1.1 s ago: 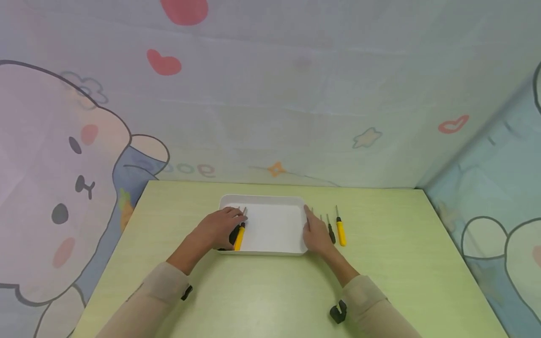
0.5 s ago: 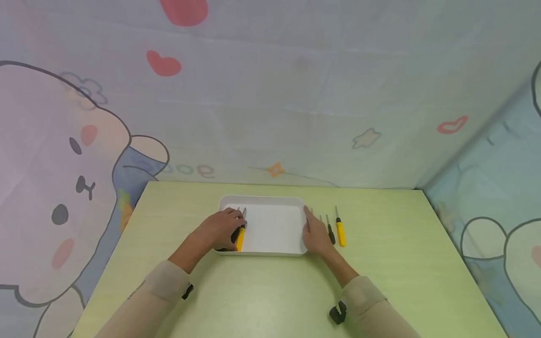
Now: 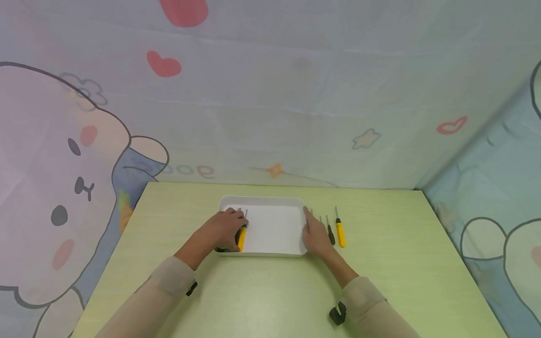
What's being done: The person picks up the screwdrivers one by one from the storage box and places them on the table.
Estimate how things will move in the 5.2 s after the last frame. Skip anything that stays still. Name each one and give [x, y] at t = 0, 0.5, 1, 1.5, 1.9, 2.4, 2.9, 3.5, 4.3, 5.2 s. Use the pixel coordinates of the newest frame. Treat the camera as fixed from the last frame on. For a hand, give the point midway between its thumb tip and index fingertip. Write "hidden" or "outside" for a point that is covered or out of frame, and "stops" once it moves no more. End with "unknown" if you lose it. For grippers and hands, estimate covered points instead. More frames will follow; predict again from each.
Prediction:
yellow-handled screwdriver: [243, 232] [246, 232] [246, 232] [246, 229] [246, 224] [244, 219] [239, 217] [232, 215] [219, 214] [211, 216]
left hand: [243, 233] [246, 233] [246, 233] [247, 229] [247, 225] [246, 220] [241, 217] [235, 216] [223, 214] [215, 216]

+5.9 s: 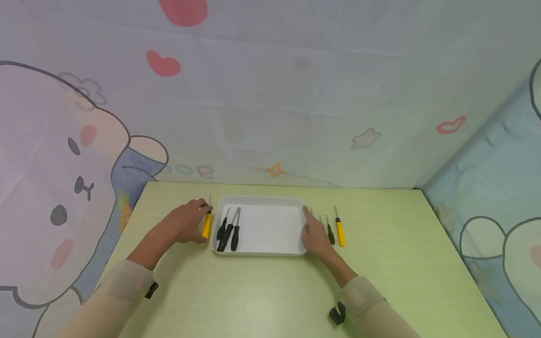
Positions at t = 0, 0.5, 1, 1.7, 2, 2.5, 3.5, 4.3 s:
yellow-handled screwdriver: [208, 221] [208, 224] [211, 227] [214, 229] [213, 229] [212, 239] stops
left hand: [212, 221] [211, 226] [213, 230] [214, 230] [214, 230] [211, 225] [218, 215] [228, 219]

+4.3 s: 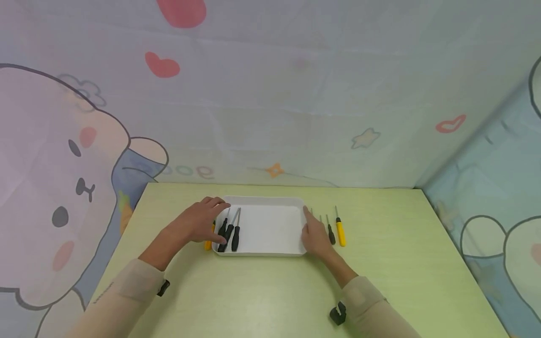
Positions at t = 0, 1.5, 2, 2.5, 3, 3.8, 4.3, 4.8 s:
left hand: [228, 220] [236, 228] [236, 230] [238, 231] stops

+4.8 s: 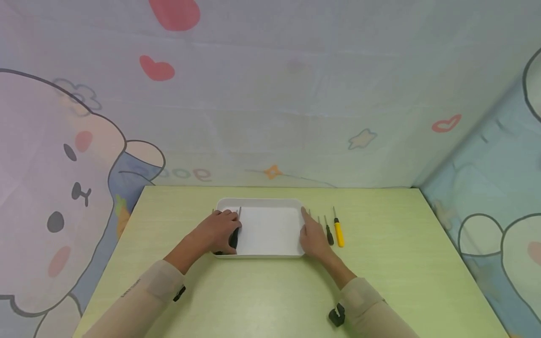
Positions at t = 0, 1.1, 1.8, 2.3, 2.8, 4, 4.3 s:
black-handled screwdriver: [236, 232] [235, 224] [229, 220] [224, 218] [219, 217] [208, 220] [206, 221]
left hand: [238, 236] [238, 229] [232, 225] [228, 224] [224, 223] [213, 225] [211, 226]

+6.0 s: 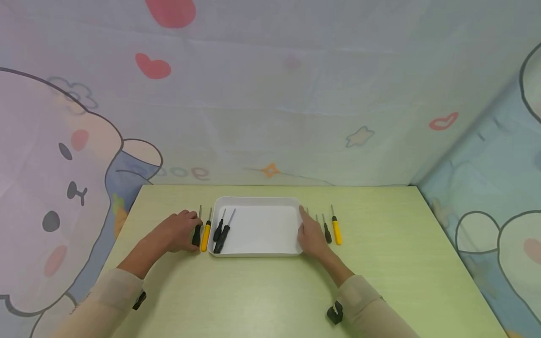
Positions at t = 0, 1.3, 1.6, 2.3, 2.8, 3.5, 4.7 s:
black-handled screwdriver: [198, 230] [200, 231] [200, 233] [204, 240] stops
left hand: [203, 234] [204, 235] [204, 235] [205, 230] [207, 223] [213, 217] [218, 223]

